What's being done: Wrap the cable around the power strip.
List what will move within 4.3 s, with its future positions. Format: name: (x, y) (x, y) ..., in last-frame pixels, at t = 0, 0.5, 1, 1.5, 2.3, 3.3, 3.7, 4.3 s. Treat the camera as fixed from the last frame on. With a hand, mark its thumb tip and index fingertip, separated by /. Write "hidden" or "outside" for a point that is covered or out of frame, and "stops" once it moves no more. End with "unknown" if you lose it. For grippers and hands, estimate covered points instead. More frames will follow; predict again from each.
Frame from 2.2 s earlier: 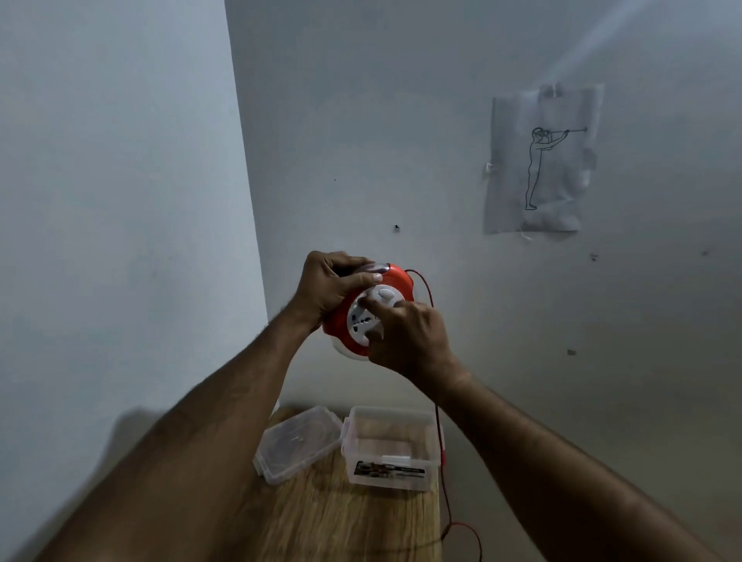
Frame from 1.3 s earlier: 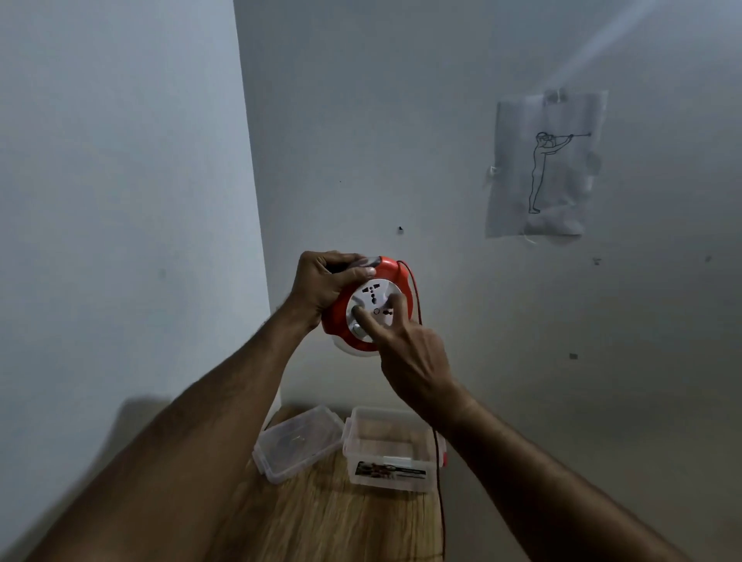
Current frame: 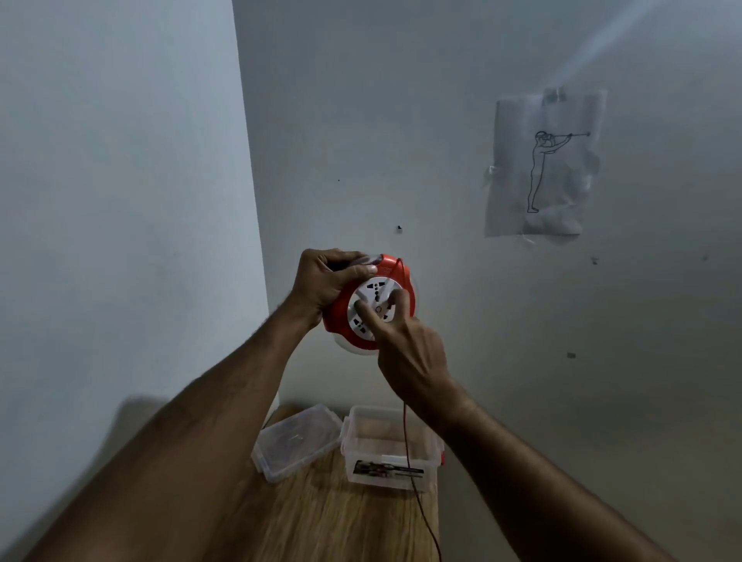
left hand: (371, 269)/(367, 256) (383, 270)/(377, 256) (386, 276)/(378, 261) (373, 268)/(368, 255) (392, 270)/(387, 259) (372, 273)/(371, 264) (391, 278)/(387, 260) (382, 275)/(376, 263)
right hand: (382, 335)/(367, 297) (370, 327)/(376, 285) (402, 289)/(388, 314) (382, 338)/(363, 301) (370, 304)/(401, 284) (381, 346)/(359, 311) (374, 335)/(371, 295) (386, 287)/(376, 309)

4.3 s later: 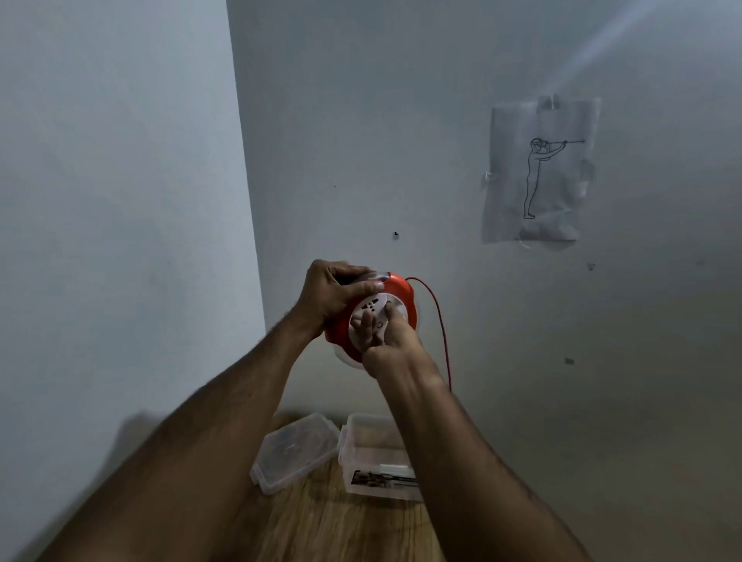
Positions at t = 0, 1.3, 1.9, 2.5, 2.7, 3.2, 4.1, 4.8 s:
red and white round power strip reel: (371, 319) (337, 311) (326, 312) (335, 311) (330, 312) (336, 316) (336, 319) (354, 319)
left hand: (380, 284)/(375, 270) (347, 274)/(345, 262) (333, 271)/(337, 262) (344, 273)/(348, 261) (339, 271)/(343, 261) (349, 287)/(349, 269) (345, 279)/(350, 269) (365, 284)/(364, 272)
right hand: (385, 296)/(375, 318) (322, 300)/(363, 292) (334, 300)/(354, 298) (333, 334)/(334, 295) (315, 316)/(338, 287) (338, 301)/(341, 311) (344, 346)/(331, 306) (357, 303)/(362, 315)

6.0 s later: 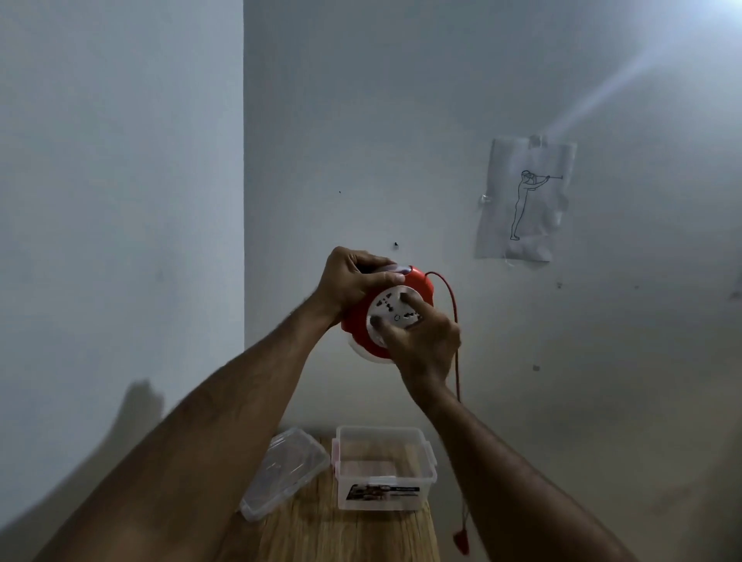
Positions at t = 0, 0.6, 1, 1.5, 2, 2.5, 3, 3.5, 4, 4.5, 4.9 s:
red and white round power strip reel: (388, 313) (384, 312) (381, 319) (387, 329) (382, 335) (377, 325) (385, 330) (376, 321) (377, 332) (309, 415) (247, 558)
left hand: (400, 273)/(396, 264) (390, 279)/(386, 266) (391, 280)/(386, 270) (401, 292)/(396, 280) (398, 301)/(393, 288) (386, 287)/(384, 276) (399, 291)/(397, 281) (382, 281)/(380, 272) (372, 294)/(365, 288) (292, 378)/(283, 368) (225, 522)/(214, 511)
right hand: (375, 311)/(405, 288) (398, 301)/(388, 320) (396, 347)/(381, 308) (379, 342)/(393, 309) (392, 318)/(386, 333) (383, 356)/(377, 319) (371, 343)/(391, 309) (388, 321)/(409, 300) (411, 325)/(420, 308) (339, 401)/(347, 382) (280, 531)/(286, 503)

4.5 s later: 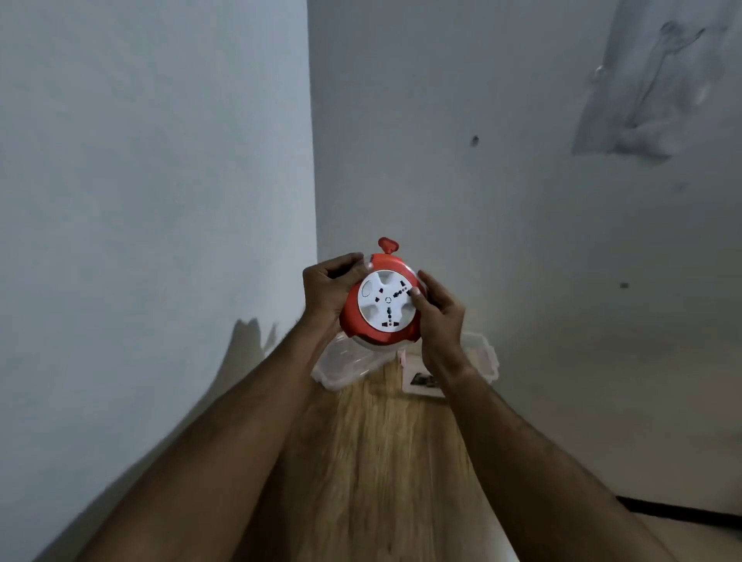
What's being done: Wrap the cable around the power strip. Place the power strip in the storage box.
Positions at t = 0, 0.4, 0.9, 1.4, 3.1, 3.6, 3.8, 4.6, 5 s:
red and white round power strip reel: (384, 301) (333, 408) (314, 504) (295, 524) hidden hidden hidden (294, 523) (294, 523)
clear plastic storage box: (446, 365) (446, 365) (446, 365) (446, 365) (445, 358) (446, 356) (448, 355) (444, 450) (442, 474)
left hand: (369, 266)/(359, 258) (314, 380)/(304, 372) (292, 468)/(282, 462) (270, 494)/(264, 484) (408, 350)/(409, 328) (403, 351)/(408, 324) (404, 349)/(405, 323) (385, 436)/(394, 396) (383, 456)/(385, 413)
right hand: (413, 291)/(420, 275) (359, 393)/(363, 374) (339, 482)/(342, 462) (320, 499)/(326, 479) (482, 364)/(485, 340) (488, 364)/(485, 342) (495, 365)/(489, 342) (508, 470)/(501, 431) (499, 487)/(503, 450)

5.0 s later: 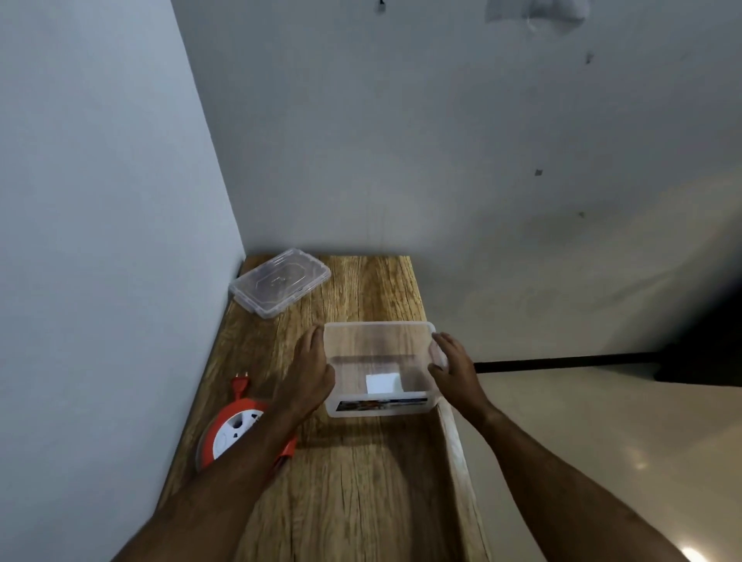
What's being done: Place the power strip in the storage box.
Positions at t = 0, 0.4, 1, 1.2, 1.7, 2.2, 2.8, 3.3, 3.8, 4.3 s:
red and white round power strip reel: (241, 438) (241, 438) (241, 438) (246, 438) (244, 441) (232, 373) (376, 296) (377, 351) (377, 374) (376, 374)
left hand: (324, 365)/(321, 326) (239, 317)/(225, 286) (208, 450)/(186, 434) (204, 453)/(185, 445) (213, 441)/(194, 436) (186, 371)/(178, 357) (341, 278)/(339, 263) (350, 346)/(349, 317) (350, 359)/(352, 336) (350, 356)/(353, 337)
right hand: (433, 369)/(434, 337) (356, 309)/(361, 275) (257, 414)/(253, 386) (259, 414)/(267, 394) (252, 413)/(251, 397) (247, 349)/(245, 325) (398, 283)/(402, 262) (395, 342)/(402, 319) (393, 367)/(399, 342) (395, 322)/(394, 297)

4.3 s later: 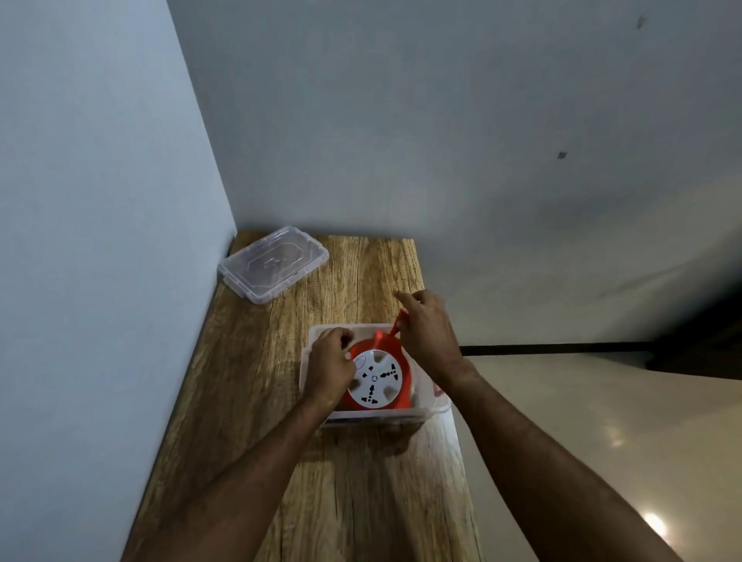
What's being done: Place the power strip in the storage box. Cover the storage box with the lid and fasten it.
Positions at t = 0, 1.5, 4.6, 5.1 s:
left hand: (347, 355)/(351, 334) (259, 285)/(241, 267) unknown
right hand: (399, 322)/(398, 294) (388, 291)/(386, 274) unknown

